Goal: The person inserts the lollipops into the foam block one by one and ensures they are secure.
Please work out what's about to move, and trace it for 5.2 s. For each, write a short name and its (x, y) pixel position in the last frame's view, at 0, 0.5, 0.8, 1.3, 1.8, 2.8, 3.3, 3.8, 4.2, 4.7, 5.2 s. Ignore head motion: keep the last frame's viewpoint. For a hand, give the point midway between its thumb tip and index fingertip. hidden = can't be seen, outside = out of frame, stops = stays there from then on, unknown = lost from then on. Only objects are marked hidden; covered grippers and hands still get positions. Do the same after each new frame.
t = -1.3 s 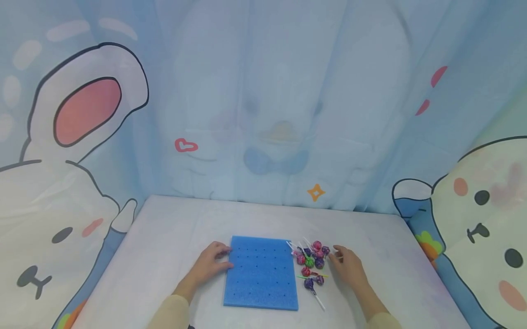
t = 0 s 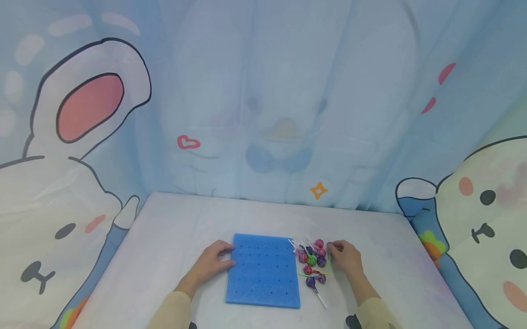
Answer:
pink lollipop with green stick: (329, 249) (324, 228) (311, 222) (289, 221) (268, 224) (247, 233) (244, 234) stops
right hand: (345, 243) (338, 224) (326, 218) (304, 218) (282, 221) (262, 229) (258, 231) stops

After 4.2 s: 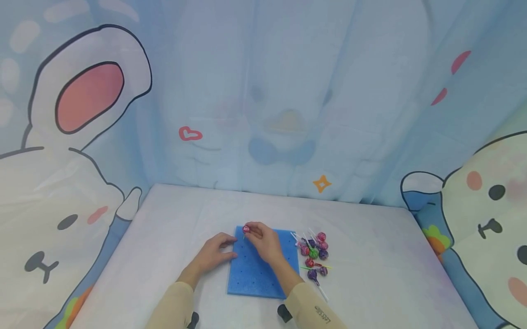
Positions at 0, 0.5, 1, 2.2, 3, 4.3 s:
right hand: (261, 227) (260, 227) (260, 227) (279, 227) (309, 240) (328, 268)

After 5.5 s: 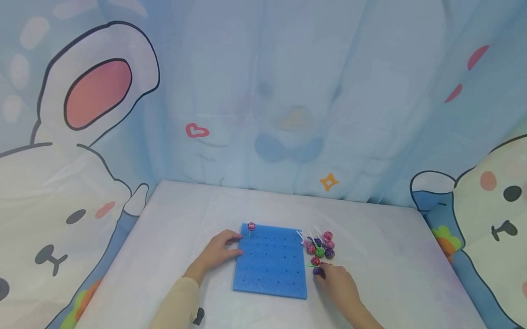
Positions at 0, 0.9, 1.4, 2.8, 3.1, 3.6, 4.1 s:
purple lollipop with white stick: (318, 271) (313, 264) (305, 247) (278, 223) (273, 223) (270, 226) (270, 226)
right hand: (331, 272) (327, 263) (317, 246) (291, 220) (287, 220) (284, 223) (283, 224)

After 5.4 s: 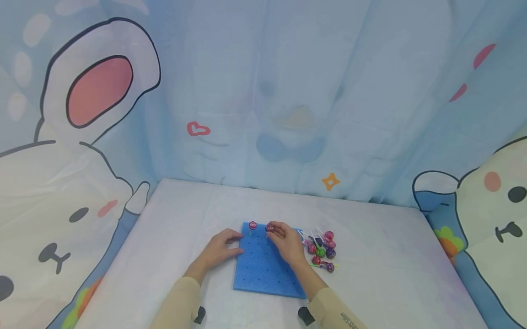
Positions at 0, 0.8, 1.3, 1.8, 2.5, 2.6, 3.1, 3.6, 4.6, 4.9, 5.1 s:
right hand: (283, 226) (284, 225) (290, 224) (305, 226) (330, 230) (333, 231) (346, 234) (350, 245) (344, 249) (345, 246) (346, 242)

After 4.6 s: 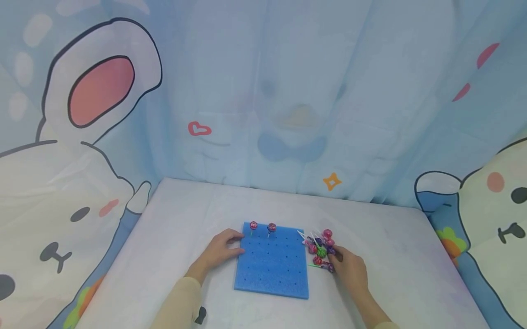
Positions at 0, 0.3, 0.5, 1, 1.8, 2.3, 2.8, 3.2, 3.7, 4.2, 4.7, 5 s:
purple lollipop with white stick: (332, 250) (332, 249) (332, 244) (332, 238) (316, 222) (299, 221) (289, 224) (285, 227) (283, 228) stops
right hand: (345, 249) (346, 246) (347, 242) (345, 234) (331, 219) (314, 219) (304, 221) (300, 223) (298, 224) stops

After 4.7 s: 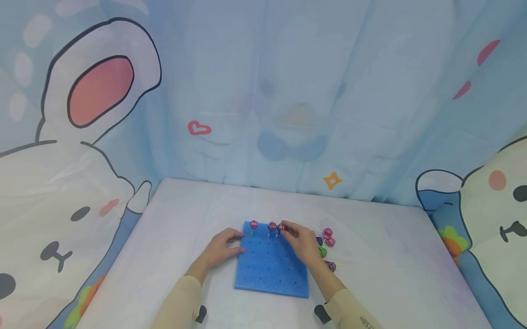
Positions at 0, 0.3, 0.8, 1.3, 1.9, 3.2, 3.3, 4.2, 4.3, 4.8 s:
pink lollipop with white stick: (330, 241) (330, 241) (330, 241) (330, 241) (330, 241) (330, 241) (331, 241) (330, 237) (331, 235) (326, 227)

